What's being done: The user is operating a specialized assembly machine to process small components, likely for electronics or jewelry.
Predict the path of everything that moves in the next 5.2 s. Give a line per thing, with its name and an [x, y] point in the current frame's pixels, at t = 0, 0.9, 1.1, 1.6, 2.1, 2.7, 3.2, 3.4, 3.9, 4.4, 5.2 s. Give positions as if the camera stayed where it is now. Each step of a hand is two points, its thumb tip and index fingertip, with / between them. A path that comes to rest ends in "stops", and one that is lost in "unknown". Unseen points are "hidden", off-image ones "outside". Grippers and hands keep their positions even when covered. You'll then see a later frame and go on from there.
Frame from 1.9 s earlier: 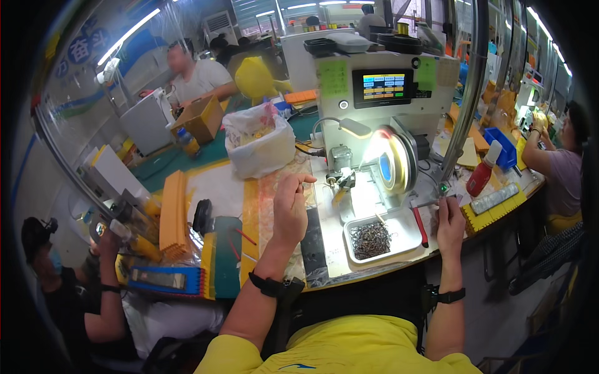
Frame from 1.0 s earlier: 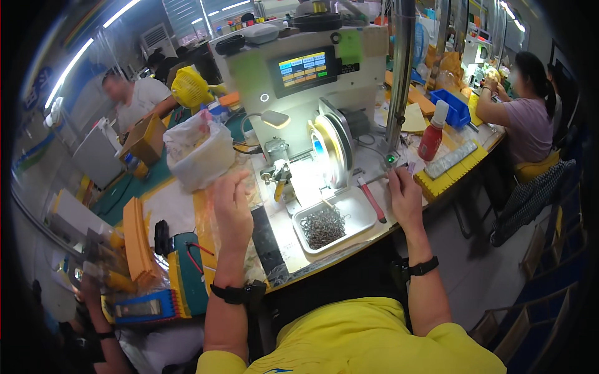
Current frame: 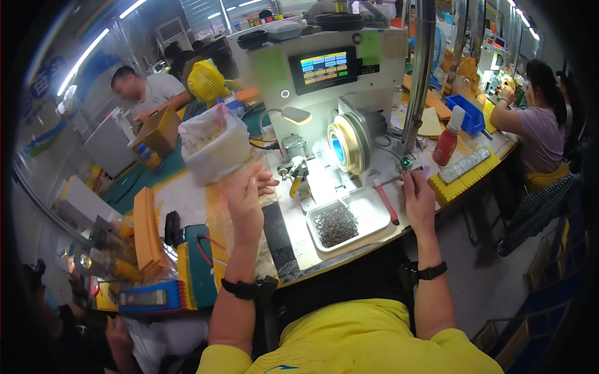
pink-handled thread snips: hidden hidden hidden [392, 210] [319, 186] [324, 197] [383, 193] [401, 191] stops
left hand: [255, 176]/[262, 164] [255, 178]/[260, 169] [266, 176]/[271, 166] [288, 173]/[289, 166] [298, 180]/[298, 179] [273, 185]/[274, 182] [230, 179]/[224, 167] [271, 185]/[270, 166] [280, 202]/[279, 197] [319, 189]/[321, 187] [299, 173]/[300, 166]
right hand: [408, 176]/[406, 179] [405, 176]/[406, 178] [419, 175]/[410, 179] [407, 199]/[382, 215] [327, 185]/[311, 197] [335, 199]/[325, 212] [401, 181]/[412, 171] [330, 204]/[326, 205] [311, 165]/[308, 166] [332, 182]/[323, 181] [452, 110]/[462, 108]

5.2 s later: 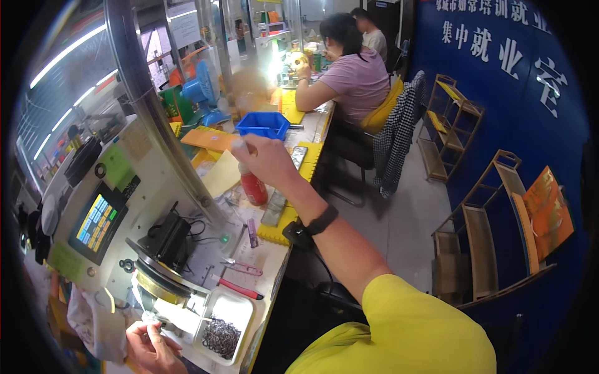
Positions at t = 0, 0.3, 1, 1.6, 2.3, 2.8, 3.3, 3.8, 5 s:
small white glue bottle: [241, 151] [171, 233] [145, 276] [254, 133] [238, 158] stops
red utility knife: [241, 289] [241, 289] [241, 289] [241, 289] [241, 289] [227, 279] [254, 246] [214, 307] [246, 286]
left hand: [157, 327]/[152, 320] [157, 322]/[156, 319] [157, 320]/[157, 319] [156, 330]/[156, 331] [167, 325]/[163, 323] [167, 335]/[165, 331] [164, 331]/[163, 330] [174, 330]/[165, 326] [172, 330]/[165, 327]
right hand: [234, 150]/[247, 136] [159, 239]/[161, 233] [136, 284]/[139, 268] [259, 121]/[259, 123] [253, 134]/[262, 125] [229, 278]/[230, 268] [241, 249]/[231, 246] [189, 324]/[183, 310] [242, 275]/[223, 270]

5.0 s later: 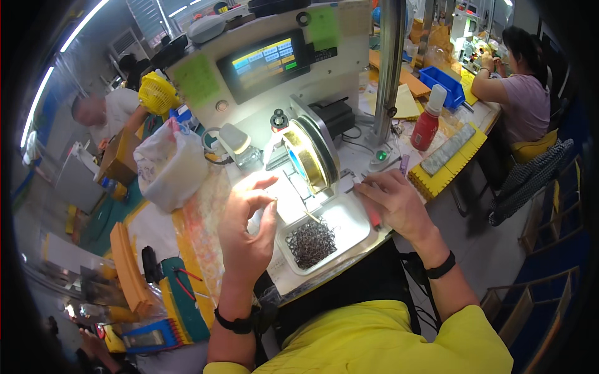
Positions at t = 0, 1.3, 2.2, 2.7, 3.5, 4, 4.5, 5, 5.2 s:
left hand: [273, 208]/[272, 201] [276, 204]/[278, 195] [373, 147]/[387, 121] [393, 165]/[428, 126] [380, 142]/[424, 94] [397, 207]/[449, 153] [399, 218]/[434, 189] [396, 209]/[427, 188] [396, 213]/[426, 189]
right hand: [374, 199]/[363, 183] [359, 157]/[356, 139] [466, 127]/[459, 121] unknown

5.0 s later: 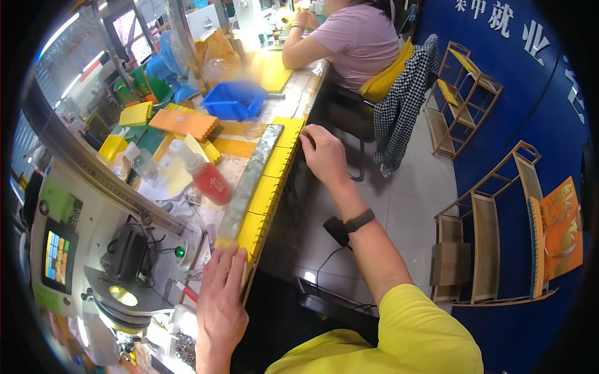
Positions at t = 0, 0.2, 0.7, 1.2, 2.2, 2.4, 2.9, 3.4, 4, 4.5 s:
left hand: [228, 291]/[243, 252] [232, 294]/[242, 254] [231, 293]/[243, 256] [237, 305]/[233, 279] outside/[148, 358] [165, 371]/[147, 354] [180, 371]/[167, 355] [194, 369]/[181, 351] [161, 358]/[173, 350] [177, 358]/[181, 353]
right hand: [303, 136]/[307, 134] [307, 139]/[309, 137] [305, 132]/[308, 129] [289, 210]/[290, 199] unknown

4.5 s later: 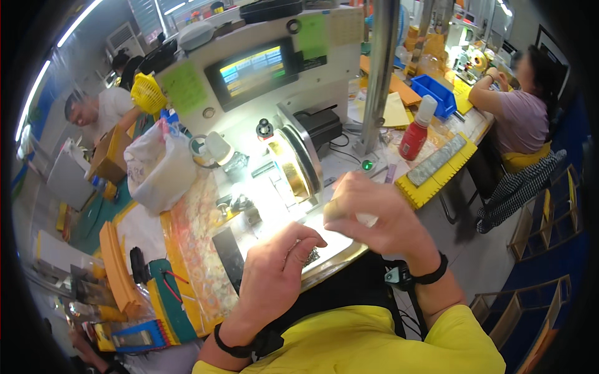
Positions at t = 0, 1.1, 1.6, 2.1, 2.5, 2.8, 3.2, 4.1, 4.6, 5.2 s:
left hand: [311, 243]/[316, 241] [221, 259]/[233, 250] [221, 252]/[232, 241] [213, 262]/[222, 256] [257, 258]/[254, 242] [239, 237]/[235, 238] [201, 212]/[204, 207] [238, 217]/[238, 214] [240, 236]/[241, 225] [205, 205]/[207, 204]
right hand: [332, 226]/[332, 220] [331, 233]/[328, 229] [332, 234]/[327, 228] [333, 225]/[331, 217] [283, 234]/[276, 226] [251, 236]/[251, 230] [258, 194]/[256, 194] [253, 187]/[251, 190] [285, 225]/[277, 227] [311, 254]/[301, 257]

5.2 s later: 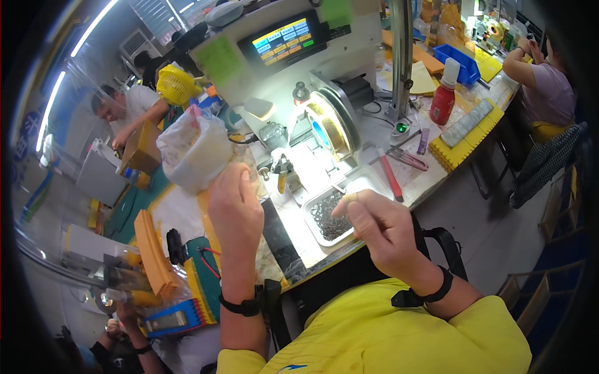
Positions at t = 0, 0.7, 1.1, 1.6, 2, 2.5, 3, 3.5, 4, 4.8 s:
left hand: [244, 172]/[246, 171] [249, 164]/[250, 144] [271, 152]/[272, 151] [281, 192]/[286, 187] [272, 168]/[269, 159] [269, 165]/[268, 160] [271, 166]/[269, 158] [271, 172]/[270, 161] [270, 166]/[271, 159] [291, 183]/[296, 176]
right hand: [353, 208]/[343, 213] [297, 157]/[293, 154] [307, 167]/[302, 165] [304, 165]/[301, 158] [304, 165]/[303, 163] [312, 171]/[305, 175] [310, 173]/[307, 178] [306, 173]/[300, 177] [306, 176]/[300, 181] [300, 159]/[290, 154]

